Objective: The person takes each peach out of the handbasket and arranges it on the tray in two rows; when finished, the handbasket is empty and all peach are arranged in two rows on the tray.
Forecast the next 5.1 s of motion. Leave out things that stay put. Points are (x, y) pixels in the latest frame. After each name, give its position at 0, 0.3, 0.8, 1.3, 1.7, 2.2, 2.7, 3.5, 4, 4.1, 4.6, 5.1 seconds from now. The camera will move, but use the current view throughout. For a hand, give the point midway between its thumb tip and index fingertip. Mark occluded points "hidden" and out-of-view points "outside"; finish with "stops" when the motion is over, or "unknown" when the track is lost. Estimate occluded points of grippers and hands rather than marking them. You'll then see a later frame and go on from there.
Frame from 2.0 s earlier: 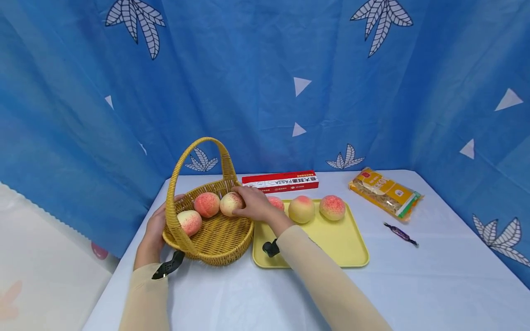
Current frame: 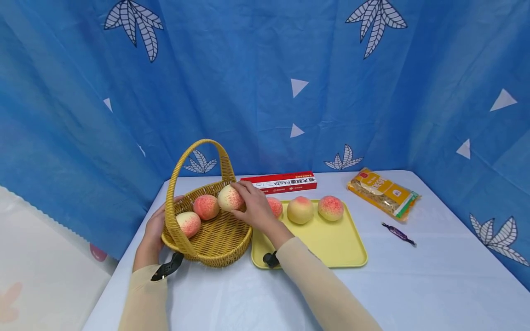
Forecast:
pale yellow and pink peach: (231, 199) (233, 201) (236, 204) (246, 207) (251, 211) (263, 219) (272, 224) (272, 235) (273, 238) stops
right hand: (228, 199) (231, 201) (236, 203) (247, 207) (251, 209) (262, 216) (268, 221) (264, 234) (265, 237) (265, 236) (264, 230) (267, 234)

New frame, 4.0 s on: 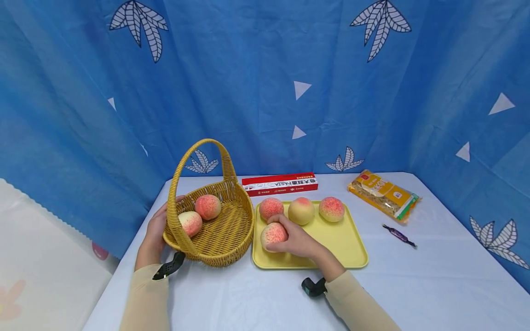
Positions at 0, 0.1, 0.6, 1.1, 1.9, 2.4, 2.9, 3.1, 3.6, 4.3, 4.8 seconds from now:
right hand: (266, 237) (266, 236) (265, 230) (268, 234) (271, 229) (270, 220) (260, 218) (254, 220) (239, 221) (210, 224) (206, 212)

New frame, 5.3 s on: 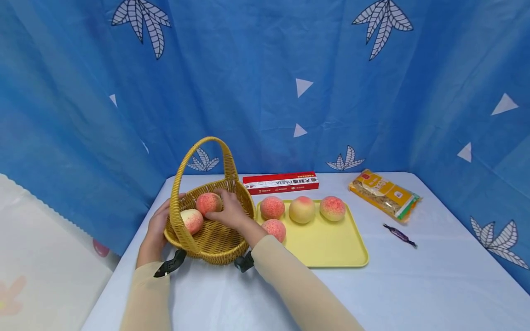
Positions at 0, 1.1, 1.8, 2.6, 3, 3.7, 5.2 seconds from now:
rosy pink peach: (209, 205) (210, 207) (211, 208) (212, 211) (213, 212) (213, 216) (212, 210)
right hand: (207, 202) (209, 208) (207, 204) (209, 211) (209, 208) (207, 213) (207, 207)

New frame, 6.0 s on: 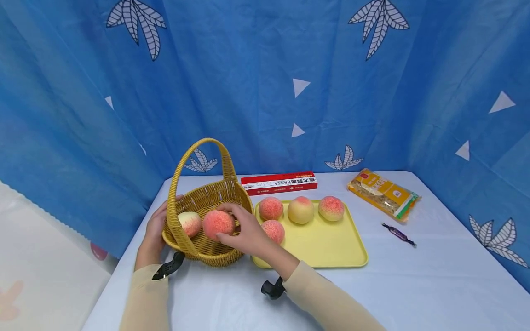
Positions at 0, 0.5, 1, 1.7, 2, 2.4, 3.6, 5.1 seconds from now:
rosy pink peach: (218, 225) (225, 231) (239, 230) (267, 223) (274, 218) (291, 219) (304, 234) (306, 235)
right hand: (214, 223) (223, 229) (240, 230) (261, 222) (271, 218) (288, 218) (301, 235) (304, 233)

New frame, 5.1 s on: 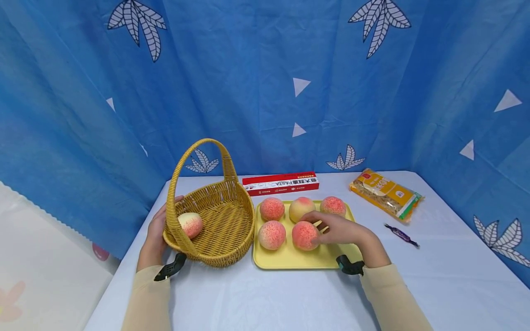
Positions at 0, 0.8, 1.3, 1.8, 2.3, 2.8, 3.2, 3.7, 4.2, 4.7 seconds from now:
right hand: (305, 234) (305, 221) (300, 216) (293, 218) (286, 220) (273, 222) (255, 223) (229, 224) (205, 226) (195, 224)

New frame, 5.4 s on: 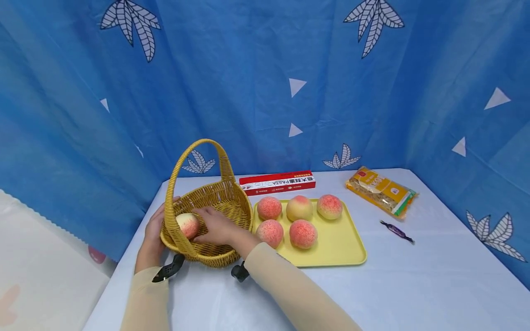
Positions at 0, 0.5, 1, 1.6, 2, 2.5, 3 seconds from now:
cream and pink peach: (186, 225) (188, 227) (190, 231) (191, 231) (191, 232) (193, 233) (194, 235)
right hand: (189, 226) (186, 232) (188, 236) (187, 232) (187, 234) (190, 236) (189, 239)

